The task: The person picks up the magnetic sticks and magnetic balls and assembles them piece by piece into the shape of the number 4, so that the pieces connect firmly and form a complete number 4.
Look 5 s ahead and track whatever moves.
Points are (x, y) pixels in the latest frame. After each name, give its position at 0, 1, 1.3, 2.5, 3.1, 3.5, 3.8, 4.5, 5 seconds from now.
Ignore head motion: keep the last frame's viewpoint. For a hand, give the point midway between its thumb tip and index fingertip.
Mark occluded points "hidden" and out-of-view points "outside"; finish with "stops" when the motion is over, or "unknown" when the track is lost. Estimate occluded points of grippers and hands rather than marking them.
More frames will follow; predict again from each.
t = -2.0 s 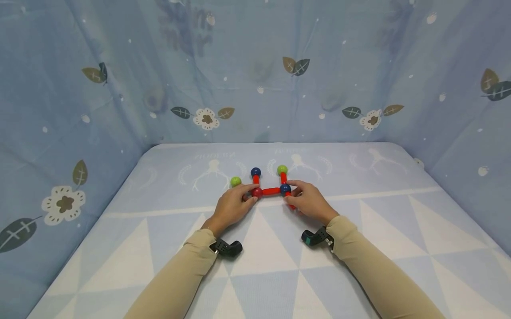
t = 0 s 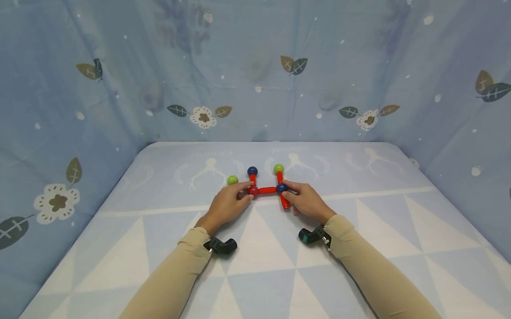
green magnetic ball: (232, 181) (234, 183) (234, 186) (256, 193) (275, 209) (279, 214) (281, 215) stops
left hand: (250, 190) (232, 182) (232, 186) (258, 191) (275, 209) (281, 214) (282, 216) (284, 216) (275, 205)

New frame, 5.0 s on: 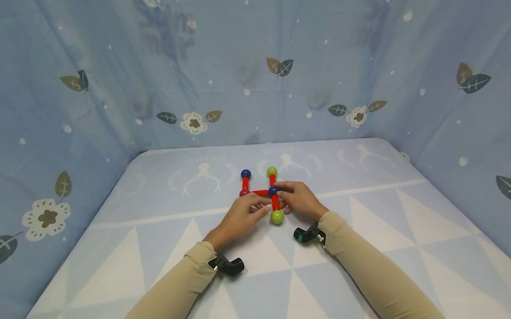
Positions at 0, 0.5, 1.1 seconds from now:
left hand: (268, 206) (243, 194) (243, 194)

